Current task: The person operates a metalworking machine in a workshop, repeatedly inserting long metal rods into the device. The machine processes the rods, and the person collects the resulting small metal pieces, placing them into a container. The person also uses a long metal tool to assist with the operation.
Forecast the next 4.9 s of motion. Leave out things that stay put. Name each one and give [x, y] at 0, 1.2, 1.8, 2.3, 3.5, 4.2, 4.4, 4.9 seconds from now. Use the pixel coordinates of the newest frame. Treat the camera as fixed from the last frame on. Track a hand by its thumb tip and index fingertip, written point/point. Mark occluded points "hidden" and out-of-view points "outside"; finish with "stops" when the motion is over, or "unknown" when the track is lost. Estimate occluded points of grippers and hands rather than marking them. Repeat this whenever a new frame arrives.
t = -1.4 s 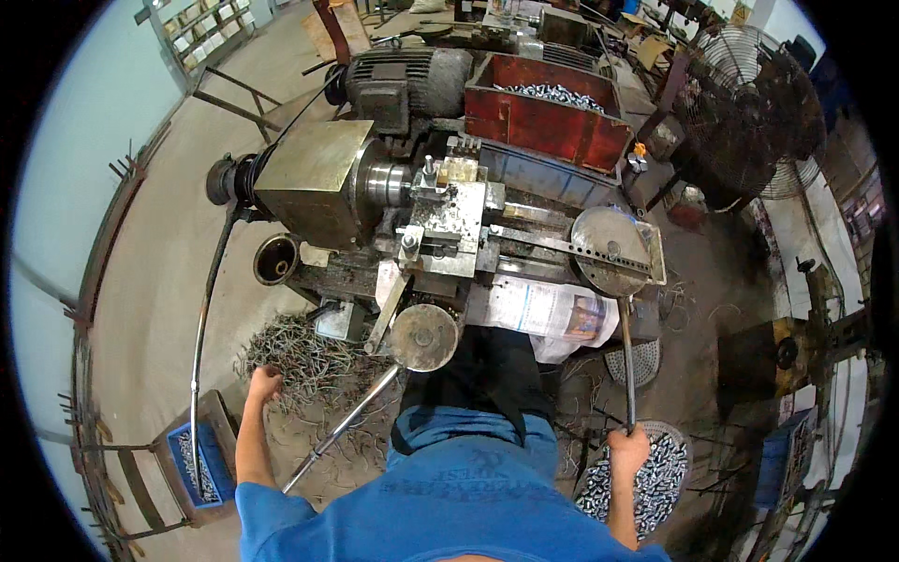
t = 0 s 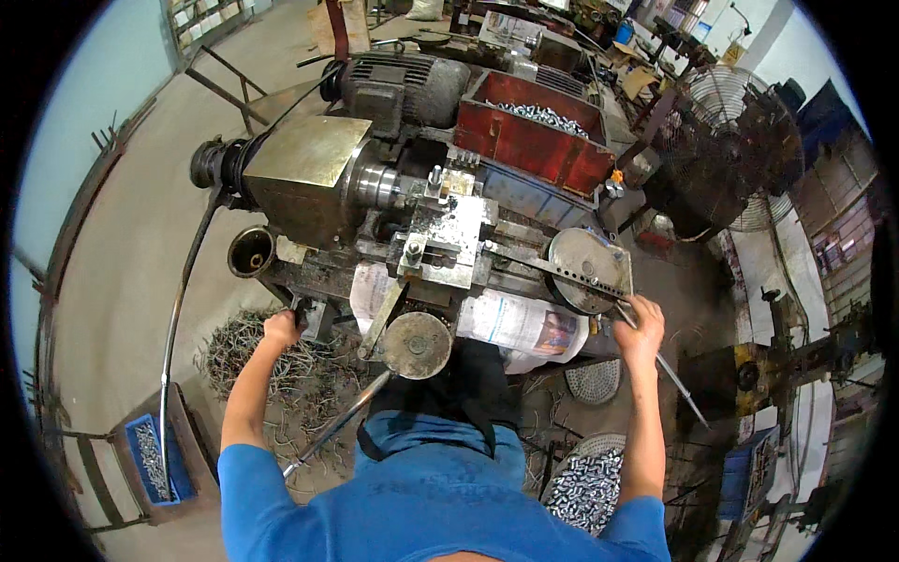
long curved metal lever: [176, 309] [172, 330] [204, 331] [193, 300] [187, 360] [187, 360] [187, 360] [202, 349]
small metal workpiece: [400, 187] [402, 185] [468, 159] hidden hidden hidden hidden hidden
small metal workpiece: hidden hidden hidden hidden [558, 345] [425, 327] [401, 309] [407, 193]
left hand: [302, 327]/[291, 323] [178, 348]/[175, 346] [218, 350]/[213, 354] [202, 325]/[199, 328] [349, 324]/[343, 302] [419, 333]/[413, 332] [383, 315]/[385, 311] [203, 355]/[190, 339]
right hand: [620, 324]/[630, 299] [407, 211]/[410, 198] [466, 168]/[462, 145] [648, 322]/[653, 295] [555, 394]/[556, 357] [451, 365]/[423, 344] [438, 339]/[408, 319] [424, 211]/[413, 202]

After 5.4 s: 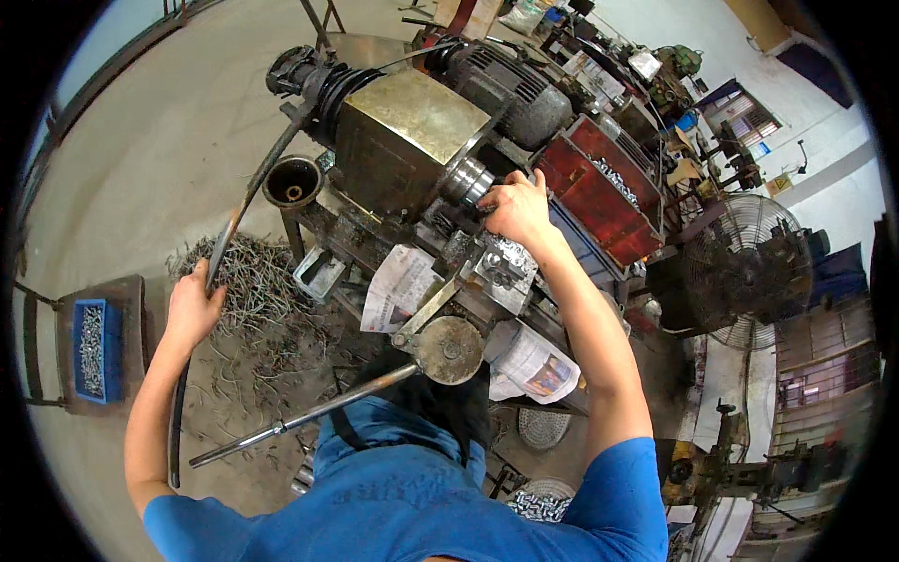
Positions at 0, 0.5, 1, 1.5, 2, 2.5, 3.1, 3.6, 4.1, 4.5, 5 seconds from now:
long curved metal lever: [214, 274] [165, 207] [202, 198] [202, 198] [202, 198] [202, 198] [202, 198] [202, 198] [211, 249] [221, 247] [230, 224]
steel feed lever with perforated link: [643, 447] [643, 447] [643, 447] [624, 436] [576, 433] [576, 431] [626, 436] [644, 437] [642, 448] stops
short dark switch handle: hidden hidden [300, 259] [292, 253] [243, 283] [254, 271] [304, 259] [294, 250] hidden hidden hidden
lathe carriage with tool block: [506, 270] [506, 270] [506, 270] [485, 249] [478, 241] [463, 234] [463, 239] [487, 249] [510, 264] stops
small metal workpiece: [485, 205] [491, 198] [484, 196] [484, 196] [484, 196] [484, 196] [484, 196] [484, 196] [481, 196] [528, 201] hidden
left hand: [219, 289]/[206, 272] [145, 224]/[145, 222] [306, 272]/[295, 253] [283, 266]/[282, 254] [240, 302]/[236, 300] [253, 293]/[247, 288] [316, 269]/[299, 274] [291, 261]/[285, 249] [222, 263]/[196, 255] [227, 257]/[217, 255] [227, 245]/[221, 243]
right hand: [497, 225]/[488, 208] [493, 219]/[490, 211] [605, 343]/[607, 324] [614, 451]/[625, 443] [545, 481]/[554, 482] [554, 478]/[569, 472] [573, 450]/[590, 438] [591, 345]/[600, 322] [485, 218]/[489, 209] [532, 212]/[537, 193] [623, 343]/[631, 319]

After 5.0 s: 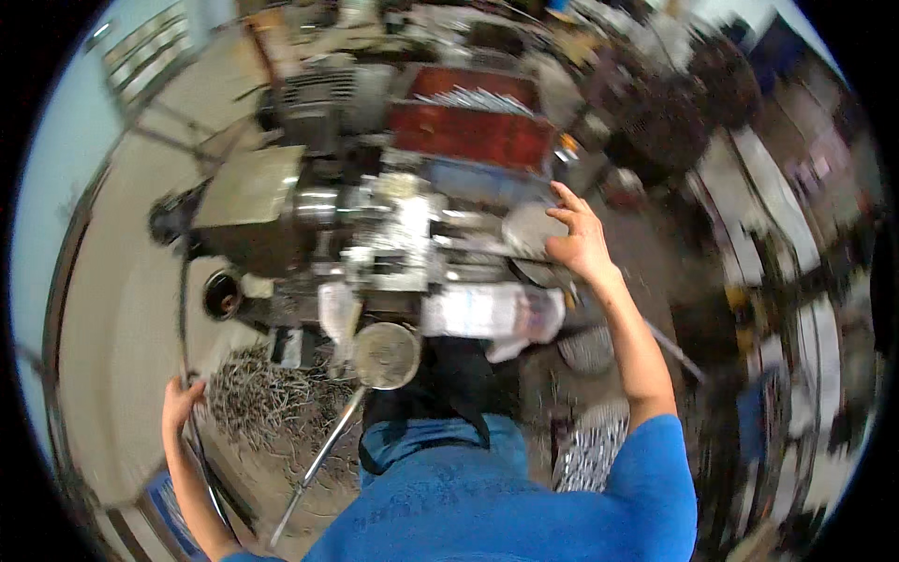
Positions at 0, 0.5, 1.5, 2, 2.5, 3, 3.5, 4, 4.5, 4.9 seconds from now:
long curved metal lever: [184, 372] [169, 363] [174, 418] [174, 418] [185, 410] [193, 409] [143, 374] [158, 357] stops
steel feed lever with perforated link: [662, 339] [662, 339] [662, 339] [662, 339] [662, 339] [662, 339] [662, 339] [639, 314] [612, 349] [577, 358]
short dark switch handle: hidden hidden hidden hidden hidden hidden hidden [261, 346] [242, 393] [249, 385]
small metal workpiece: hidden [624, 416] [392, 316] [362, 326] [338, 212] [341, 216] [333, 212] stops
left hand: [198, 386]/[196, 386] [182, 379]/[185, 376] [396, 328]/[384, 326] [357, 342]/[353, 326] [188, 415]/[177, 399] [202, 427]/[190, 415] [156, 386]/[148, 375] [265, 360]/[266, 348] [247, 410]/[243, 404] [255, 404]/[249, 399]
right hand: [554, 241]/[549, 212] [620, 429]/[621, 419] [428, 365]/[395, 333] [406, 350]/[372, 333] [359, 228]/[349, 221] [360, 227]/[349, 220] [377, 225]/[360, 206] [622, 311]/[622, 288] [622, 386]/[632, 380] [574, 422]/[586, 413]

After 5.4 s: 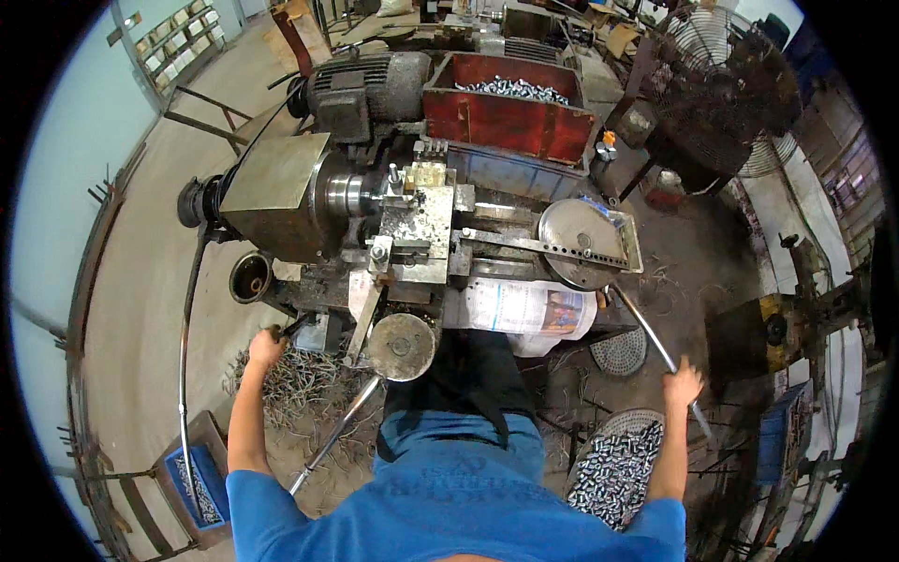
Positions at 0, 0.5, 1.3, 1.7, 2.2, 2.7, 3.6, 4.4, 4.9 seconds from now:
long curved metal lever: [185, 320] [185, 320] [195, 361] [217, 367] [214, 356] [201, 319] [212, 328] [198, 346] [198, 346]
steel feed lever with perforated link: [666, 357] [682, 342] stops
short dark switch handle: [287, 330] [305, 325] hidden hidden hidden hidden hidden hidden hidden
small metal workpiece: hidden hidden hidden hidden hidden hidden [624, 430] [556, 342] [409, 339]
left hand: [285, 341]/[279, 333] [321, 332]/[308, 337] [203, 369]/[197, 376] [236, 374]/[223, 375] [234, 369]/[232, 371] [214, 336]/[219, 335] [222, 340]/[223, 345] [330, 312]/[335, 308] [403, 318]/[419, 343]
right hand: [669, 379]/[686, 360] [633, 363]/[640, 345] [382, 215]/[384, 203] [390, 205]/[394, 193] [522, 177]/[510, 129] [668, 386]/[673, 374] [623, 432]/[635, 428] [562, 367]/[555, 343] [451, 375]/[422, 344]

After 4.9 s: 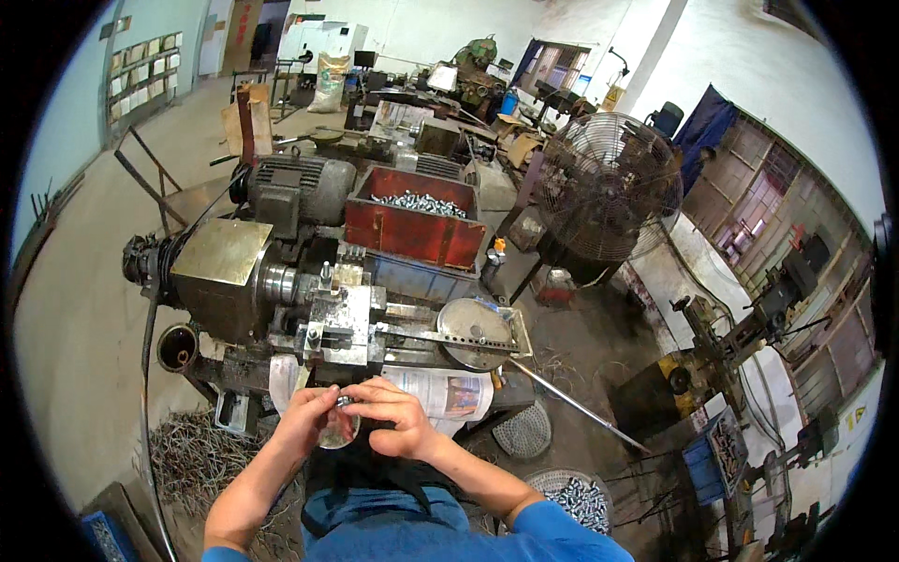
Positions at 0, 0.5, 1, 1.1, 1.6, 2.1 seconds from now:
long curved metal lever: [145, 393] [145, 393] [145, 393] [138, 430] [130, 434] [96, 420]
small metal workpiece: [343, 402] [318, 384] [306, 287] [308, 289] [312, 293] [302, 286]
left hand: [334, 387]/[347, 411] [325, 389]/[316, 395] [138, 423]/[127, 413] [146, 446]/[136, 439] [135, 460]/[127, 448] [118, 396]/[108, 382]
right hand: [377, 435]/[353, 407] [350, 420]/[325, 396] [322, 303]/[318, 295] [322, 302]/[319, 295] [322, 303]/[315, 294] [351, 305]/[336, 286]

